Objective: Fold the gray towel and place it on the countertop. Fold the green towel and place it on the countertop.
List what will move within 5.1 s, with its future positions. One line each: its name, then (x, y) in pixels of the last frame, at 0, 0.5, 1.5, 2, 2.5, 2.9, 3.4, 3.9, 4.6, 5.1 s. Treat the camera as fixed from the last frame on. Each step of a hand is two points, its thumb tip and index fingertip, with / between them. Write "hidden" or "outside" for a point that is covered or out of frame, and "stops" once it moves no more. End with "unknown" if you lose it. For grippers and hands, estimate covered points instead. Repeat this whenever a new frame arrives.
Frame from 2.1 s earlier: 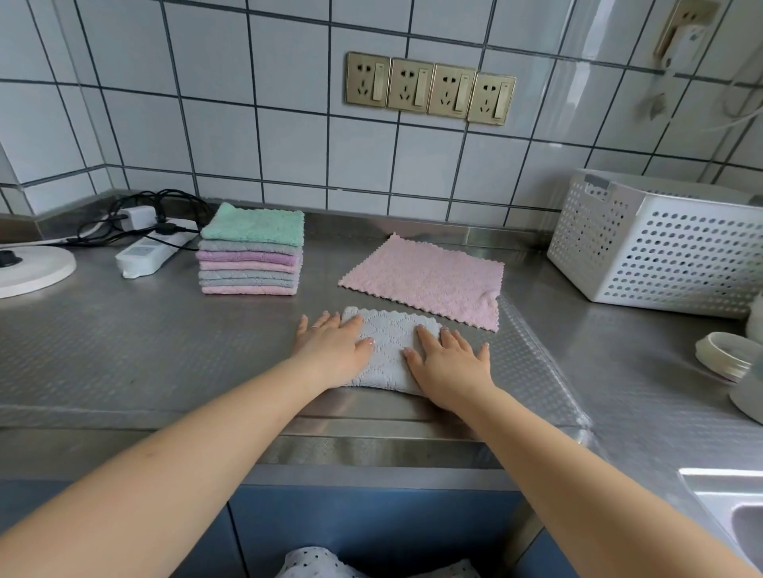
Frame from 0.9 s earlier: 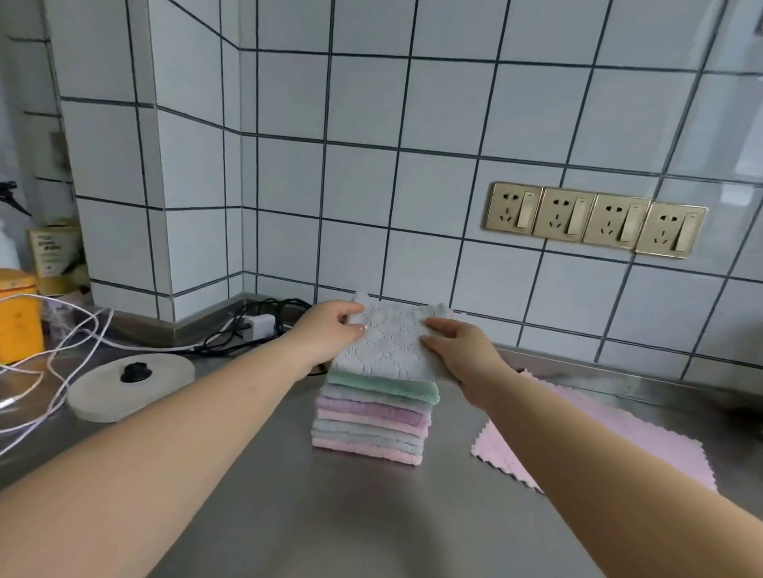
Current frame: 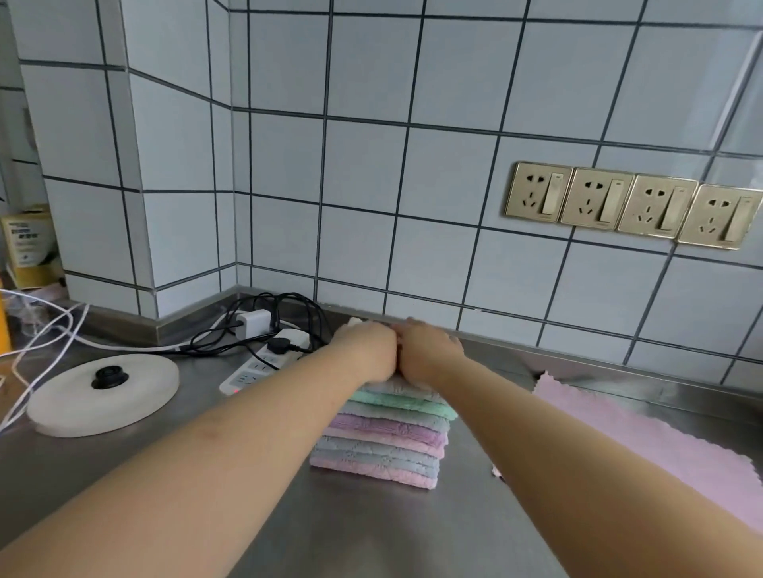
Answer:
green towel with pink reverse side: (644, 455) (644, 455) (634, 472) (635, 494) outside outside outside outside outside outside
left hand: (373, 355)/(385, 352) (383, 364)/(371, 338) (540, 489)/(544, 491) (565, 510)/(559, 507) outside outside outside (523, 560)/(493, 487) (535, 540)/(511, 477) outside/(611, 576)
right hand: (403, 349)/(389, 329) (396, 365)/(418, 350) outside/(699, 576) outside outside outside outside outside outside outside

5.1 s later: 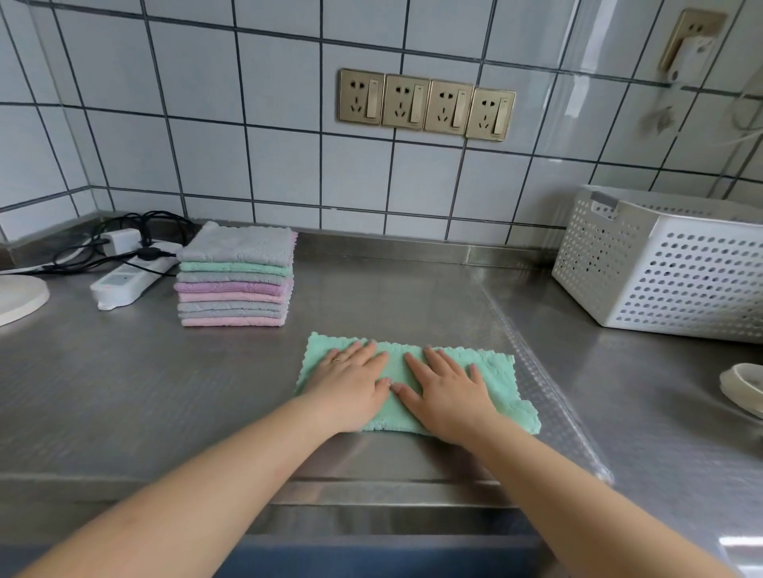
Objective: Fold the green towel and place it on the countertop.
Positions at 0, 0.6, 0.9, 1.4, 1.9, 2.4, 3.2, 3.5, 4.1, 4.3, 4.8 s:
green towel with pink reverse side: (411, 384) (411, 384) (414, 386) (416, 393) (410, 450) (409, 464) (416, 378) (412, 372) (408, 377) stops
left hand: (386, 373)/(385, 343) (381, 377)/(368, 341) (422, 409)/(418, 402) (392, 449)/(393, 443) (338, 426)/(350, 424) (335, 474)/(381, 429) (375, 368)/(382, 346) (372, 364)/(374, 342) (395, 351)/(405, 327) (394, 357)/(398, 335) (395, 358)/(377, 329)
right hand: (396, 380)/(407, 349) (447, 385)/(469, 354) (442, 358)/(430, 346) (426, 350)/(415, 352) (450, 418)/(461, 418) (495, 519)/(441, 445) (453, 360)/(469, 380) (449, 351)/(459, 371) (409, 343)/(401, 321) (405, 358)/(404, 340) (407, 360)/(435, 342)

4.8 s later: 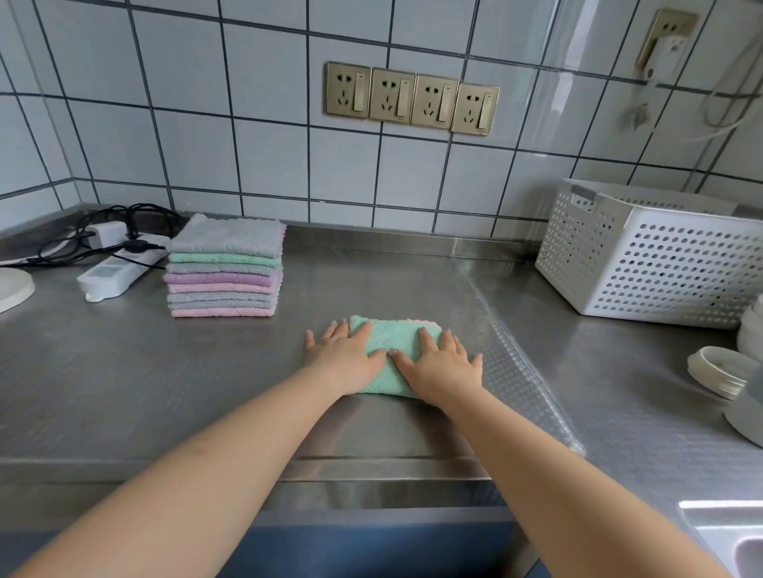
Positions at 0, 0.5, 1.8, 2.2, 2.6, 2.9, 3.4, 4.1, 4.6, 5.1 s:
gray towel: (229, 236) (229, 236) (229, 236) (229, 236) (229, 236) (229, 236) (229, 236) (223, 270) (143, 283) outside
green towel with pink reverse side: (393, 355) (400, 355) (273, 162) (221, 166) (217, 185) (216, 190) (222, 206) (209, 163) (122, 146) outside
stack of folded pastel towels: (223, 286) (223, 286) (223, 286) (223, 286) (223, 286) (223, 286) (224, 283) (214, 259) (129, 273) outside
left hand: (382, 345)/(365, 318) (361, 339)/(361, 311) (240, 212)/(243, 193) (202, 199)/(202, 191) (201, 215)/(203, 205) (201, 222)/(203, 207) (199, 224)/(203, 264) (180, 187)/(207, 245) (71, 165)/(138, 237) outside
right hand: (394, 347)/(421, 331) (430, 353)/(441, 312) (314, 205)/(304, 213) (267, 203)/(264, 211) (269, 223)/(266, 232) (265, 229)/(271, 240) (266, 236)/(258, 265) (261, 189)/(246, 240) (200, 179)/(204, 251) (7, 185)/(79, 262)

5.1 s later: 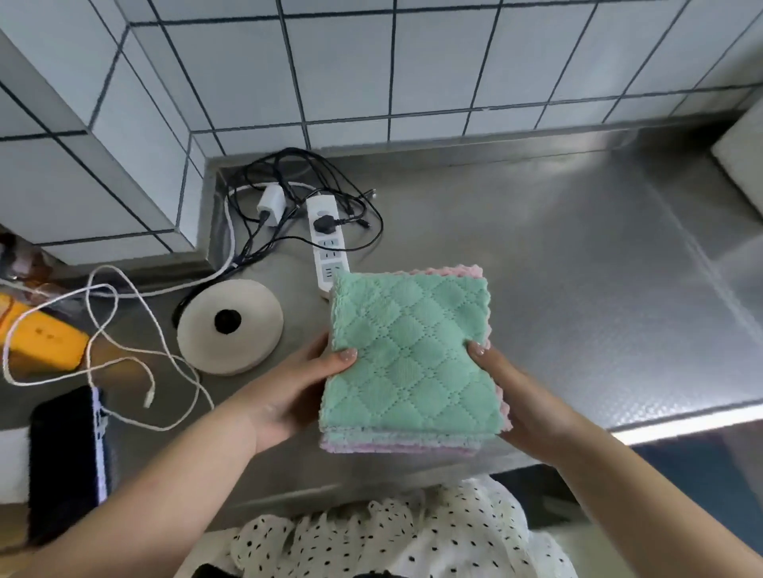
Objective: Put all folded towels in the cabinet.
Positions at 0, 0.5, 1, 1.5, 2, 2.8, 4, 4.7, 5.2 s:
gray towel: (403, 436) outside hidden hidden hidden hidden hidden hidden hidden
green towel with pink reverse side: (410, 353) (522, 486) outside hidden hidden hidden hidden hidden hidden
stack of folded pastel towels: (401, 445) (444, 551) outside outside hidden hidden hidden hidden hidden
left hand: (360, 369)/(380, 335) (472, 492)/(487, 426) outside unknown
right hand: (469, 351)/(431, 337) (610, 558)/(545, 465) unknown

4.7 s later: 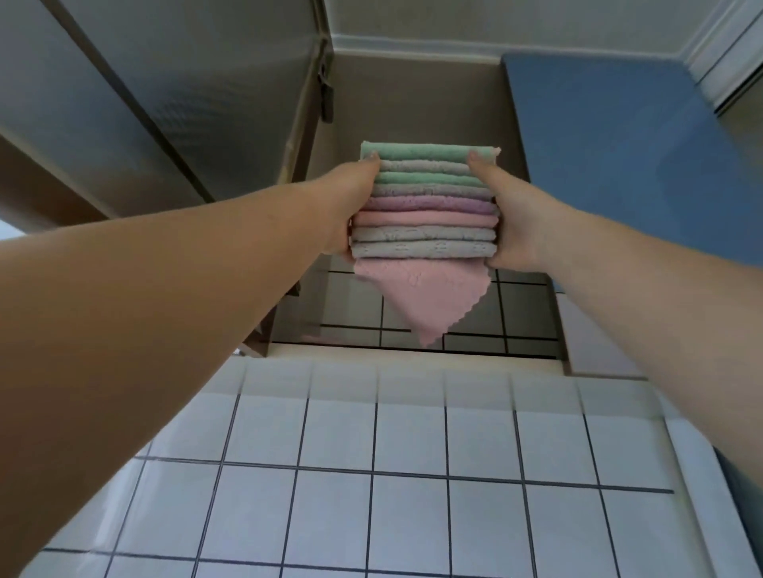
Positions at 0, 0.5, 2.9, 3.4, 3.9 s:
gray towel: (427, 167) (387, 243) (348, 279) (355, 280) (360, 285)
green towel with pink reverse side: (429, 153) (390, 233) (350, 272) (356, 273) (362, 279)
stack of folded pastel towels: (424, 222) (385, 285) (359, 313) stops
left hand: (381, 159)/(403, 195) (351, 232)/(362, 250) (318, 308)/(309, 289) (353, 320)/(344, 313) (362, 322)/(343, 347)
right hand: (462, 154)/(434, 191) (402, 246)/(393, 259) (381, 282)/(384, 284) (387, 314)/(387, 289) (382, 334)/(386, 348)

